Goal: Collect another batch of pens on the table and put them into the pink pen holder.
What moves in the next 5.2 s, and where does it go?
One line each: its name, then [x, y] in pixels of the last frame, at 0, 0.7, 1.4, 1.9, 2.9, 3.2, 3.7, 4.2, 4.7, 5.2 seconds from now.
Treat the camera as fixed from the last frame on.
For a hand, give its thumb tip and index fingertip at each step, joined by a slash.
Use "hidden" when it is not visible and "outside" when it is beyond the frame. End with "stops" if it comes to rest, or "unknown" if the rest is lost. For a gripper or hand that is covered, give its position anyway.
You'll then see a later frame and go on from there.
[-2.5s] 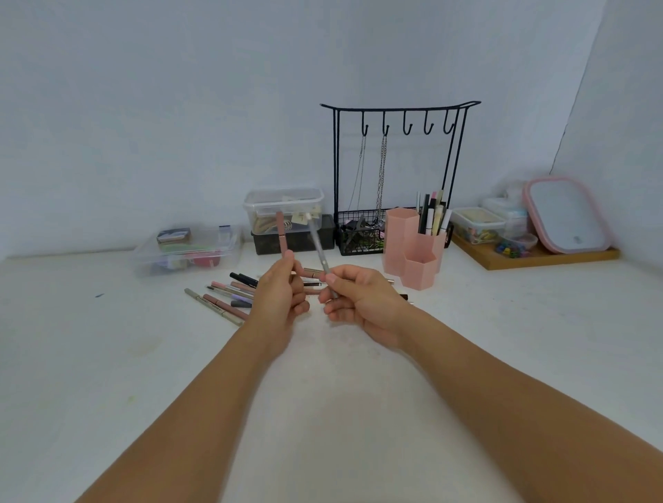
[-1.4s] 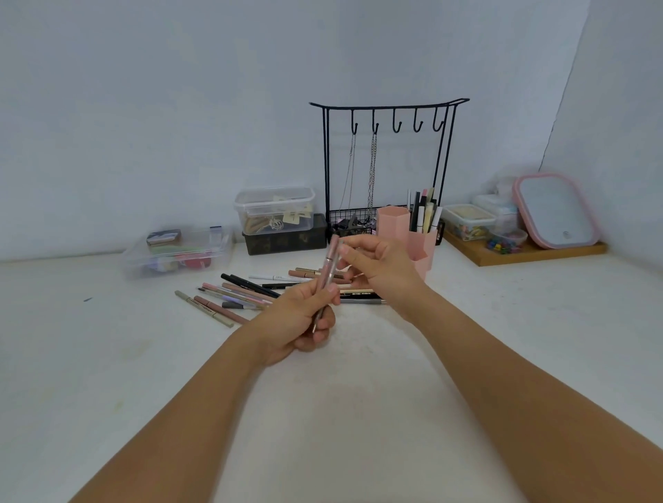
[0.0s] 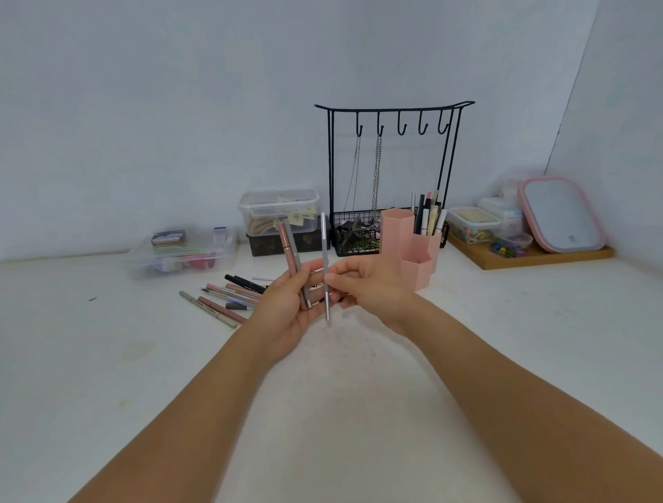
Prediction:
dusty pink pen with silver band: [290, 259] [307, 263] [279, 266] [291, 260] [305, 265] [275, 260] [279, 258] [296, 265] [292, 267] [293, 260]
grey pen: [297, 264] [314, 261] [290, 256] [299, 257] hidden hidden hidden [308, 265] [308, 268] hidden
slim silver pen: [325, 269] [320, 267] [284, 259] [297, 253] [311, 253] [275, 244] [279, 243] hidden hidden hidden
black pen: hidden hidden [348, 299] [332, 279] [316, 261] [283, 255] [287, 256] [304, 271] [306, 277] [300, 260]
cream pen: [351, 294] [351, 294] [351, 294] [351, 294] [351, 294] [354, 295] [354, 265] [335, 267] [328, 273] [306, 261]
left hand: [307, 268]/[328, 266] [327, 275]/[341, 274] [306, 265]/[306, 289] [322, 261]/[319, 284] [332, 273]/[319, 297] [309, 268]/[296, 290] [309, 271]/[306, 287] [327, 274]/[331, 293] [325, 272]/[345, 292] [324, 268]/[323, 285]
right hand: [328, 280]/[325, 281] [328, 283]/[322, 277] [364, 300]/[362, 299] [331, 274]/[325, 269] [328, 264]/[329, 263] [365, 291]/[364, 291] [361, 274]/[358, 275] [335, 272]/[332, 266] [329, 277]/[332, 278] [356, 262]/[351, 258]

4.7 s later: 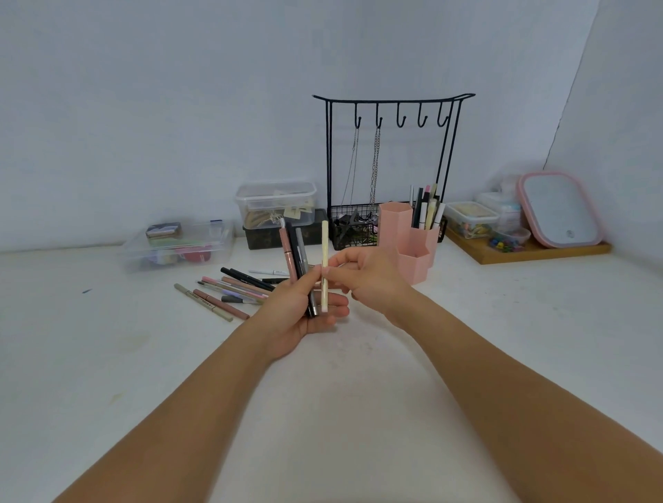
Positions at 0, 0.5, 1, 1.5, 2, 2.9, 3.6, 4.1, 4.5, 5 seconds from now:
dusty pink pen with silver band: [289, 259] [290, 253] [266, 254] [268, 253] [287, 256] [270, 252] [281, 251] [284, 255] [258, 250] [264, 253]
slim silver pen: hidden hidden [263, 239] [266, 238] [279, 240] [259, 239] [271, 240] [274, 242] hidden hidden
black pen: [302, 270] [297, 252] [274, 251] [276, 250] [296, 246] [276, 247] [289, 246] [274, 246] [263, 247] [270, 251]
cream pen: [324, 265] [302, 253] [281, 251] [282, 249] [300, 245] hidden hidden hidden hidden hidden
long dusty pink pen: [336, 285] [336, 285] [332, 288] [326, 258] [290, 245] [282, 237] [293, 235] [275, 237] [263, 239] [268, 238]
white pen with beige cap: hidden hidden hidden [329, 283] [330, 282] [332, 280] [309, 241] [293, 248] [272, 237] [276, 238]
left hand: [322, 265]/[342, 286] [321, 262]/[320, 279] [306, 260]/[299, 278] [303, 248]/[291, 278] [323, 260]/[321, 277] [300, 247]/[298, 273] [298, 240]/[308, 278] [316, 261]/[317, 276] [297, 260]/[287, 266] [303, 255]/[293, 274]
right hand: [326, 271]/[329, 271] [353, 255]/[349, 251] [361, 286]/[357, 287] [357, 277]/[356, 283] [308, 293]/[305, 291] [355, 280]/[352, 283] [310, 274]/[311, 274] [310, 286]/[305, 285] [352, 282]/[347, 276] [344, 279]/[347, 277]

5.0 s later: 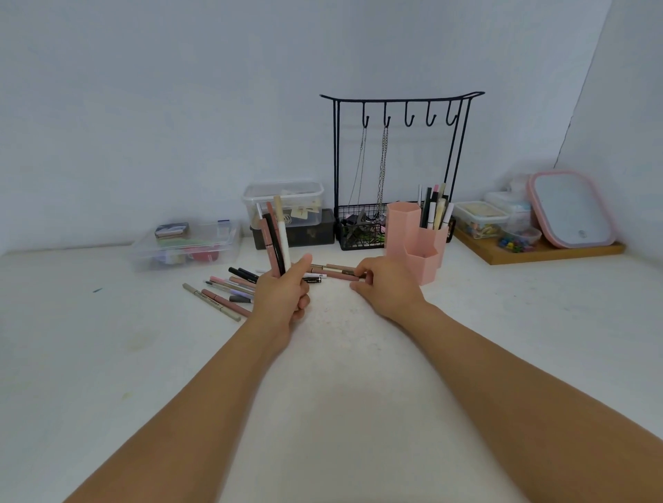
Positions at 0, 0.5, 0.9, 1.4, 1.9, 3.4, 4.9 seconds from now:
dusty pink pen with silver band: [271, 253] [266, 252] [269, 255] [276, 253] [275, 252] [281, 255] [291, 253]
white pen with beige cap: [284, 239] [280, 235] [294, 238] [288, 240] [292, 236] [293, 244] [304, 242]
rose pink pen: [347, 277] [316, 231] [281, 244] [284, 242] [286, 240] hidden hidden
brown and gold pen: [350, 273] [350, 273] [350, 273] [354, 274] [353, 277] [305, 258] [313, 263]
slim peach pen: hidden hidden [357, 270] [357, 270] [357, 270] hidden [330, 247]
left hand: [311, 255]/[300, 275] [304, 239]/[298, 272] [328, 258]/[307, 275] [322, 258]/[312, 274] [318, 249]/[304, 274] [329, 257]/[328, 275] [342, 259]/[334, 276]
right hand: [352, 279]/[354, 277] [334, 262]/[329, 270] [307, 289]/[306, 293] [367, 272]/[365, 267] [374, 275]/[375, 280] [320, 285]/[319, 290] [327, 264]/[324, 268]

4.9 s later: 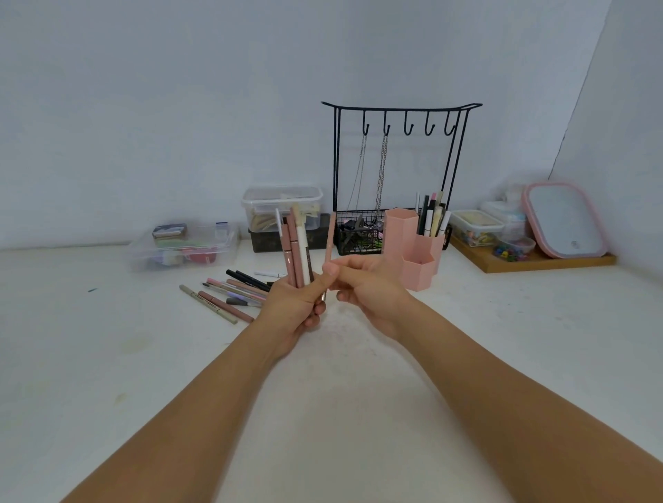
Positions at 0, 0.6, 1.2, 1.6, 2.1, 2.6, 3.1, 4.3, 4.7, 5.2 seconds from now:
dusty pink pen with silver band: [289, 257] [296, 259] [229, 246] [228, 249] [234, 247] [241, 246] [227, 247] [250, 252] [314, 265] [354, 282]
white pen with beige cap: [302, 247] [309, 251] [239, 230] [241, 236] [244, 234] [251, 233] [237, 234] [266, 237] [333, 257] [367, 261]
slim peach pen: [328, 252] [315, 259] hidden hidden hidden hidden hidden hidden hidden hidden
black pen with silver cap: hidden hidden [296, 284] [293, 283] [276, 234] [260, 241] [245, 246] hidden hidden hidden
thin white pen: hidden [286, 277] [286, 277] [286, 277] [286, 277] [286, 277] [291, 279] [271, 248] hidden hidden
left hand: [339, 264]/[331, 281] [338, 265]/[332, 287] [267, 259]/[267, 268] [268, 259]/[262, 274] [280, 242]/[278, 261] [283, 262]/[280, 271] [271, 253]/[266, 267] [300, 257]/[292, 268] [330, 293]/[334, 301] [330, 288]/[334, 269]
right hand: [324, 269]/[322, 272] [320, 289]/[322, 289] [308, 290]/[309, 275] [318, 281]/[316, 285] [290, 269]/[287, 276] [307, 274]/[305, 268] [319, 280]/[316, 273] [289, 285]/[286, 286] [294, 253]/[301, 246] [333, 252]/[343, 265]

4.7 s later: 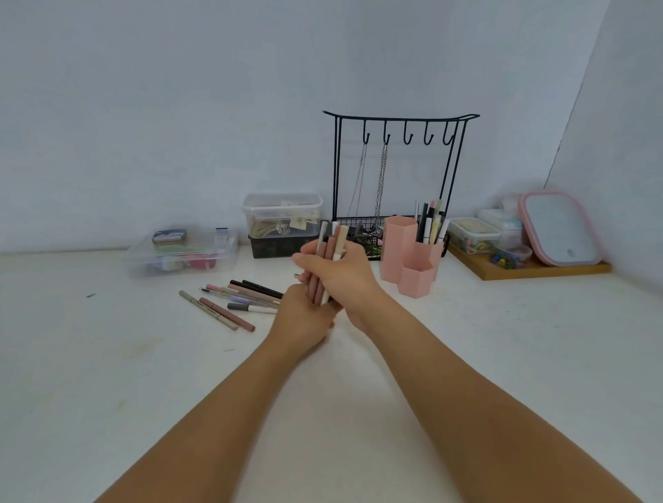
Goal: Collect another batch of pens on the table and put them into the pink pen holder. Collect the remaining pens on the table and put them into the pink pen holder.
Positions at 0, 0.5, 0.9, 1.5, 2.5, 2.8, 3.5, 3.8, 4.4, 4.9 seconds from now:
dusty pink pen with silver band: [316, 272] [354, 289] hidden hidden hidden hidden hidden hidden hidden hidden
white pen with beige cap: [335, 264] [368, 269] [436, 163] [396, 200] hidden hidden hidden hidden hidden hidden
white pen with grey cap: [255, 308] [255, 308] [255, 308] [255, 308] [255, 308] [269, 300] [302, 281] [316, 274] [257, 269] [250, 268]
thick mauve pen: [227, 314] [227, 314] [227, 314] [227, 314] [229, 317] [271, 320] [315, 303] [318, 303] [318, 303] [306, 300]
beige pen with dark bands: [208, 310] [208, 310] [208, 310] [208, 310] hidden hidden [303, 305] stops
left hand: [331, 300]/[335, 308] [331, 295]/[336, 276] [326, 290]/[332, 276] [328, 286]/[334, 274] [226, 289]/[202, 290] [265, 297]/[265, 295] [291, 299]/[301, 289] [302, 287]/[299, 285] [258, 254]/[276, 271] [262, 271]/[273, 282]
right hand: [296, 260]/[303, 253] [335, 260]/[344, 272] [406, 155]/[412, 164] [376, 204]/[388, 202] [322, 288]/[323, 275] [331, 288]/[320, 287] [331, 305]/[343, 306] [327, 277]/[330, 284] [322, 278]/[316, 273] [333, 305]/[334, 306]

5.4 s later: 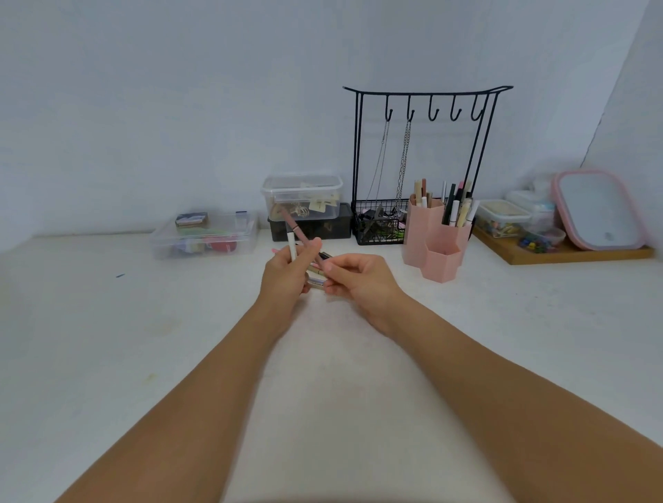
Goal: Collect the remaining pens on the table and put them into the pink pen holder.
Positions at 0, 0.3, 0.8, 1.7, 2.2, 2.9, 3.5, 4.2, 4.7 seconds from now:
white pen with grey cap: [292, 245] [276, 242] [255, 239] [258, 240] [274, 236] [276, 241] [275, 240] [267, 241] [261, 241]
thick mauve pen: [301, 235] [256, 234] [250, 239] [251, 240] [267, 233] [267, 236] [265, 238] [285, 235] [250, 239]
lavender pen: [309, 281] [309, 281] [309, 281] [314, 281] [303, 225] [263, 233] [270, 234] [292, 239] hidden
thin silver pen: hidden hidden [310, 261] [310, 261] [314, 264] [320, 266] [323, 255] [290, 228] [251, 223]
left hand: [320, 241]/[318, 258] [276, 238]/[292, 262] [265, 247]/[275, 257] [264, 250]/[274, 254] [301, 232]/[299, 249] [300, 241]/[292, 262] [287, 245]/[297, 260] [313, 242]/[310, 262] [278, 245]/[288, 247]
right hand: [325, 270]/[321, 269] [330, 274]/[326, 270] [327, 287]/[332, 288] [344, 284]/[342, 286] [321, 267]/[319, 271] [345, 276]/[344, 278] [354, 259]/[351, 257] [310, 285]/[310, 281] [329, 293]/[334, 293]

